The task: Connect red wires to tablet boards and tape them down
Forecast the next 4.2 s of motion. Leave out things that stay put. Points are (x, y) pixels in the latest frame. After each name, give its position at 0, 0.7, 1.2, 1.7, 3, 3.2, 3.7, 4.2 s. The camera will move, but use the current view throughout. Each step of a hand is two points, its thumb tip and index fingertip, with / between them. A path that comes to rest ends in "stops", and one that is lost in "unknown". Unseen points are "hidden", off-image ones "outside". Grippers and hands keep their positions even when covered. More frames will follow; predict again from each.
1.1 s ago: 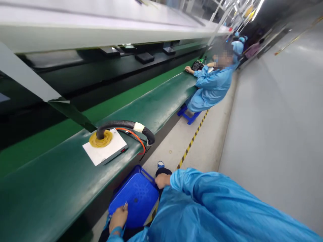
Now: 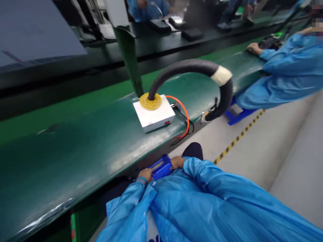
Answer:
blue plastic stool: (161, 168) (163, 172) (157, 174) stops
left hand: (152, 176)/(150, 172) (155, 177)/(151, 174) (160, 177)/(156, 177) (159, 178)/(159, 175) unknown

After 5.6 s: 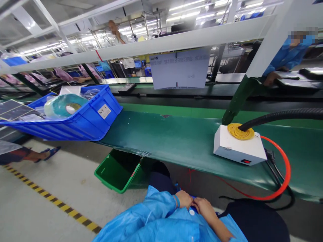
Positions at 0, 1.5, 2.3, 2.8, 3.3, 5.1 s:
left hand: (191, 207)/(190, 204) (192, 199)/(191, 199) (193, 201)/(190, 197) (193, 204)/(190, 200) (191, 205)/(188, 203) (192, 197)/(192, 198)
right hand: (192, 202)/(191, 206) (194, 201)/(194, 200) (196, 202)/(194, 200) (193, 202)/(192, 202) (193, 203)/(191, 205) (195, 202)/(194, 199)

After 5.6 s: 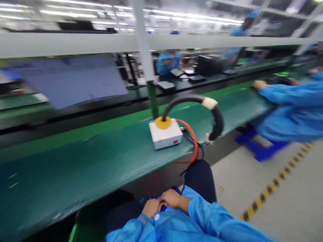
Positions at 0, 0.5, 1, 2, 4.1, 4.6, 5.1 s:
left hand: (161, 205)/(161, 204) (162, 211)/(160, 211) (163, 211)/(160, 211) (163, 212)/(160, 212) (157, 212)/(157, 211) (119, 197)/(117, 190) unknown

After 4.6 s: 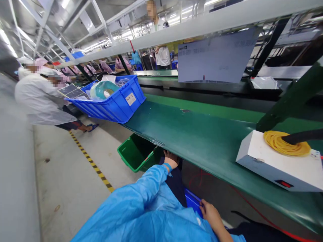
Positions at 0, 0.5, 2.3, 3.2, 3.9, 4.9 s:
thin metal tweezers: hidden hidden (189, 190) hidden hidden (204, 197)
right hand: (202, 207)/(199, 207) (203, 207)/(200, 209) (201, 211)/(195, 201) (206, 204)/(204, 201) (208, 201)/(207, 194) (206, 202)/(202, 193)

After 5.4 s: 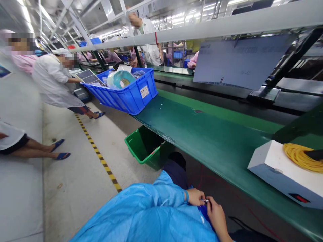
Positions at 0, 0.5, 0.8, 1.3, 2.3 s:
right hand: (208, 201)/(204, 200) (206, 201)/(202, 200) (204, 203)/(200, 203) (203, 202)/(200, 204) (202, 207)/(200, 205)

